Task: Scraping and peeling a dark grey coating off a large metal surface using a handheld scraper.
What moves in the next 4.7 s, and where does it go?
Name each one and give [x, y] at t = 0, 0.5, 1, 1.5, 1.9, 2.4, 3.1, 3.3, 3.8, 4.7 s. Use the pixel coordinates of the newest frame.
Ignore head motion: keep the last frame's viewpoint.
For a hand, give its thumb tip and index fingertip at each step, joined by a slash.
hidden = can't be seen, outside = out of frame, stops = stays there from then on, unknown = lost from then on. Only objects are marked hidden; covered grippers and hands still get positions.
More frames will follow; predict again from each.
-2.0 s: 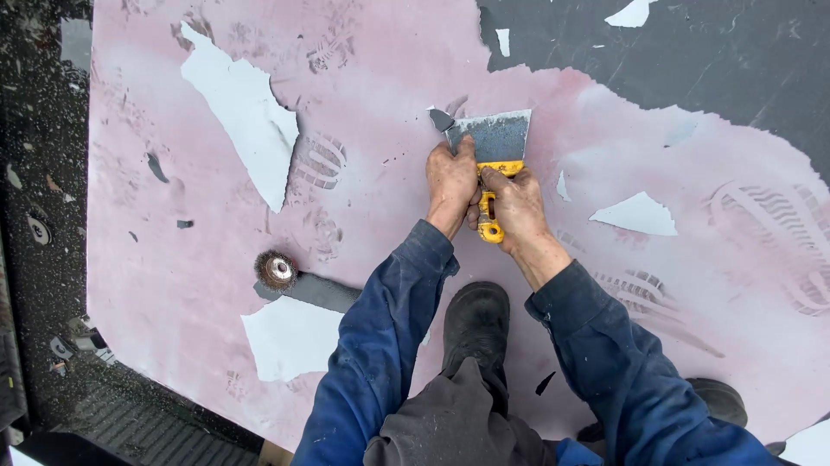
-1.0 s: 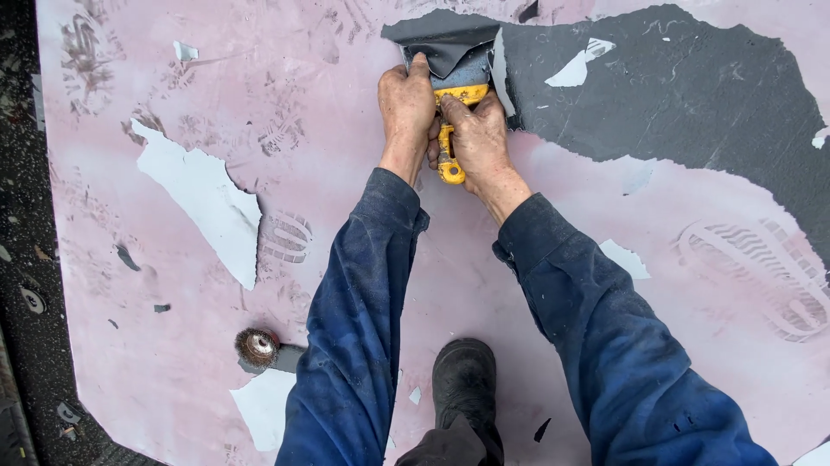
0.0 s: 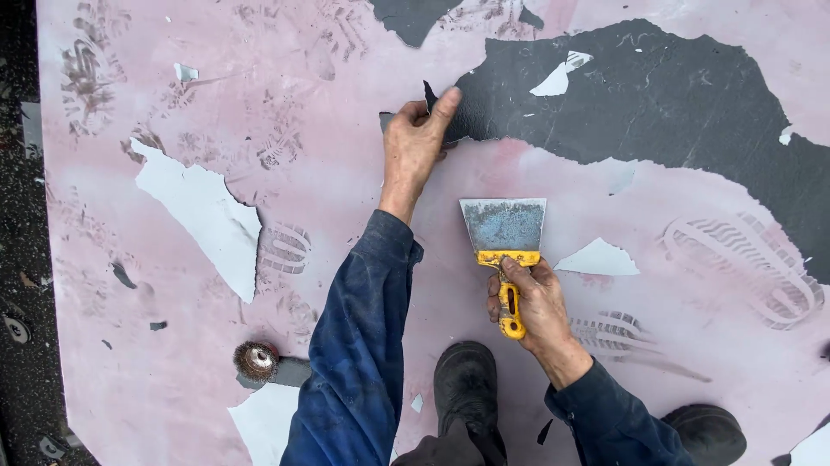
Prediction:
yellow-handled metal scraper: [507, 256] [528, 147] [563, 264] [575, 215] [601, 272] [590, 256] [621, 232] [633, 198] [643, 173] [625, 119]
long dark grey coating strip: [532, 97] [573, 85] [639, 99] [731, 242] [507, 21] [344, 89] stops
wide dark grey coating sheet: hidden hidden hidden [685, 111] [685, 111] [685, 111] [685, 111] [685, 111] [671, 121] [675, 120]
left hand: [452, 94]/[427, 107] [538, 111]/[530, 125] [620, 177]/[615, 167] [714, 319]/[712, 311] [374, 259]/[360, 213] [583, 280]/[579, 270] [605, 244]/[591, 220] [623, 213]/[611, 194] [621, 181]/[612, 163] [617, 145]/[609, 151]
right hand: [505, 259]/[503, 259] [529, 136]/[516, 131] [564, 253]/[550, 249] [603, 225]/[584, 216] [606, 275]/[593, 268] [591, 254]/[582, 250] [621, 232]/[612, 220] [625, 197]/[612, 195] [624, 166]/[623, 172] [622, 134]/[624, 134]

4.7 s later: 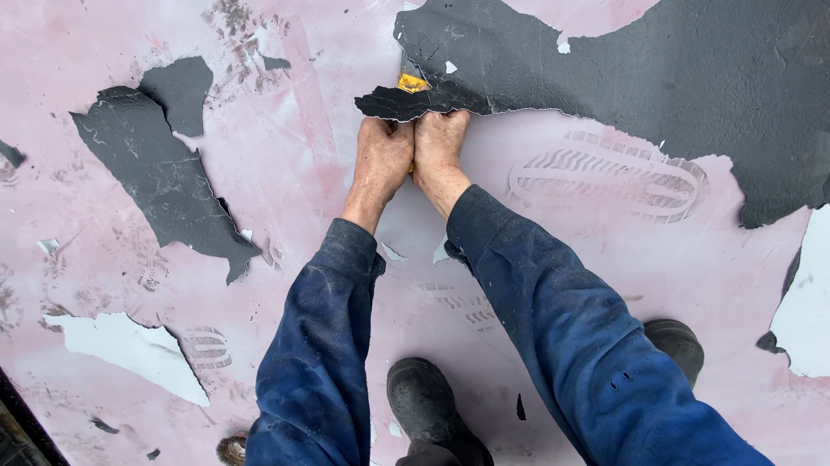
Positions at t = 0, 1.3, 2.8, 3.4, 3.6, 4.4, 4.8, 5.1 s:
yellow-handled metal scraper: [414, 85] outside [769, 150] outside outside [805, 228] [783, 236] [755, 145]
wide dark grey coating sheet: [473, 58] outside [396, 203] [396, 203] [396, 203] [396, 203] hidden hidden
small pale-backed coating flake: hidden hidden hidden hidden hidden hidden [784, 14] outside
left hand: [413, 114]/[418, 120] [652, 56]/[640, 51] unknown
right hand: [422, 99]/[430, 96] outside [779, 147]/[772, 149] outside outside [812, 231]/[801, 236] [793, 236]/[768, 240] [769, 141]/[742, 150]

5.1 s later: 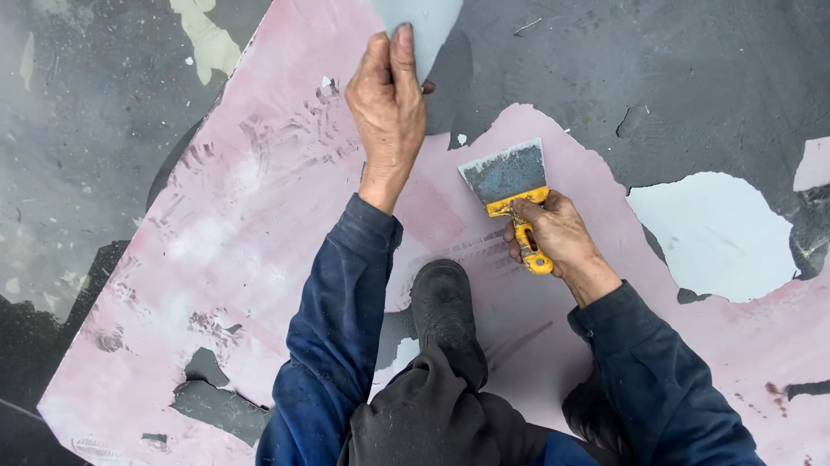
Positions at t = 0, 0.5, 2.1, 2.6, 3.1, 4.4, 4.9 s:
yellow-handled metal scraper: [516, 201] [492, 190] [568, 249] [577, 248] [600, 226] [613, 276] [633, 260]
small pale-backed coating flake: [421, 26] [278, 117] stops
left hand: [406, 44]/[413, 66] [398, 119]/[395, 127] unknown
right hand: [518, 199]/[515, 203] [492, 184]/[488, 185] [568, 253]/[560, 250] [590, 254]/[583, 252] [611, 223]/[600, 224] [620, 283]/[605, 276] [641, 265]/[625, 259]

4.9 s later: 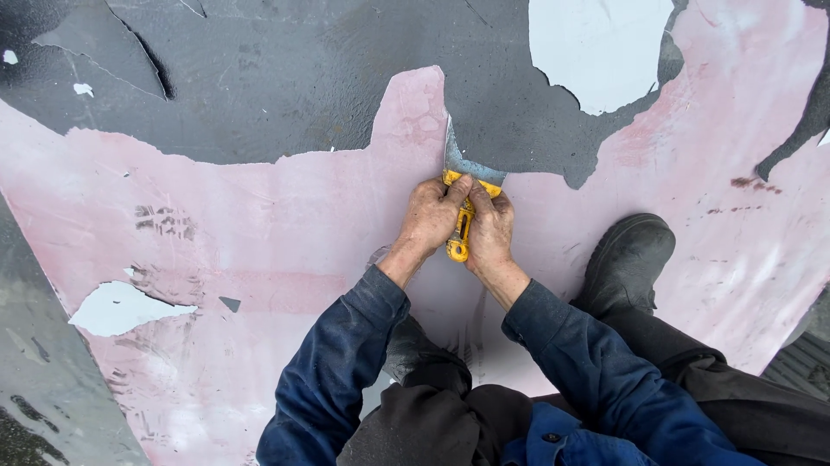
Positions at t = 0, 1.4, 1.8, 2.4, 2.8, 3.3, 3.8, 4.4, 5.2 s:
yellow-handled metal scraper: [471, 185] [516, 222] [526, 212] [545, 102] [581, 56] [581, 60] [518, 41] outside outside
broad grey coating sheet: [519, 123] [523, 114] [417, 6] outside stops
long pale-backed coating strip: hidden hidden hidden [635, 7] outside outside outside outside outside
left hand: [466, 181]/[463, 202] [518, 93]/[499, 102] unknown
right hand: [476, 187]/[467, 187] [524, 223]/[513, 224] [531, 207]/[521, 210] [546, 97]/[549, 100] [575, 56]/[584, 64] [585, 61]/[585, 71] [519, 40]/[519, 53] outside outside/[541, 2]

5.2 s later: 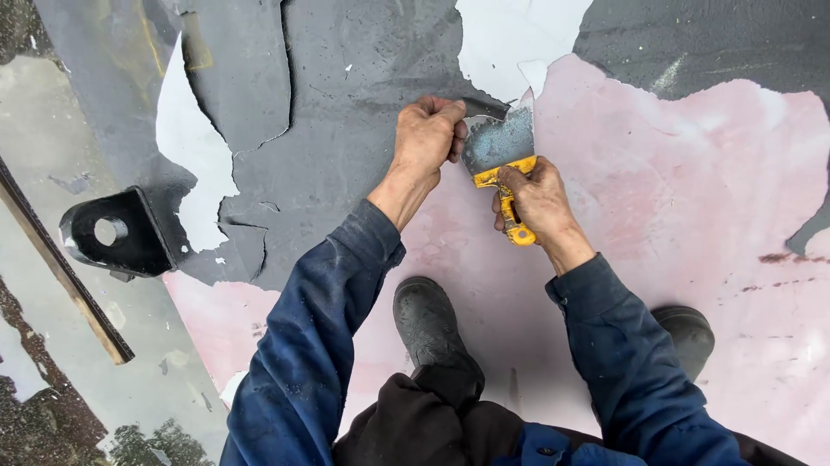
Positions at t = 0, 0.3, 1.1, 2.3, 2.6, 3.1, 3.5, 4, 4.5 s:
yellow-handled metal scraper: [503, 170] [490, 142] [546, 189] outside [606, 162] [578, 174] [541, 96] [538, 50] [471, 230]
narrow pale-backed coating scrap: [477, 109] hidden hidden outside outside outside outside outside hidden
left hand: [462, 106]/[460, 115] outside [472, 147]/[450, 96] [473, 115]/[433, 55] [527, 84]/[509, 14] outside [378, 100]/[364, 91] [481, 39]/[452, 19] [380, 238]/[374, 240]
right hand: [500, 167]/[502, 170] [488, 138]/[492, 138] [543, 184]/[542, 182] outside [605, 155]/[604, 155] [584, 166]/[577, 174] [542, 92]/[546, 97] [538, 58]/[562, 57] [473, 235]/[482, 237]

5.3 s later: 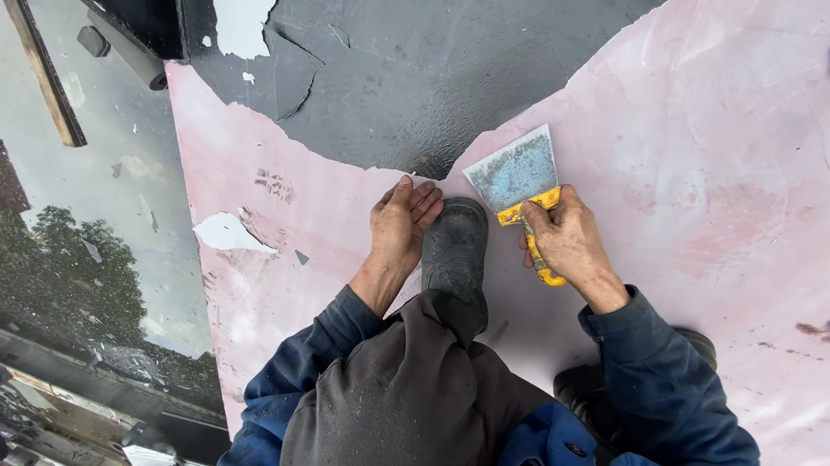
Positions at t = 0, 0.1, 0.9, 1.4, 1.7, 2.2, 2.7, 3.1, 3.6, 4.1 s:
yellow-handled metal scraper: [527, 205] [500, 194] [510, 228] [480, 217] [474, 239] [458, 197] [429, 141] [397, 125] [372, 185] [345, 162]
curved grey coating piece: hidden hidden hidden hidden [433, 159] [438, 158] [400, 144] [167, 158] hidden hidden
left hand: [403, 179]/[415, 182] [403, 182]/[417, 187] [423, 230]/[443, 236] [454, 213]/[470, 219] [455, 205]/[463, 210] [425, 182]/[438, 182] [374, 160]/[389, 167] [147, 204]/[195, 166] [358, 186]/[373, 192] [314, 169]/[332, 168]
right hand: [525, 206]/[534, 207] [499, 196]/[509, 198] [504, 228]/[513, 224] [474, 225]/[481, 222] [465, 234]/[471, 233] [454, 194]/[463, 194] [419, 142]/[427, 136] [392, 127]/[405, 122] [371, 190]/[385, 188] [342, 167]/[352, 163]

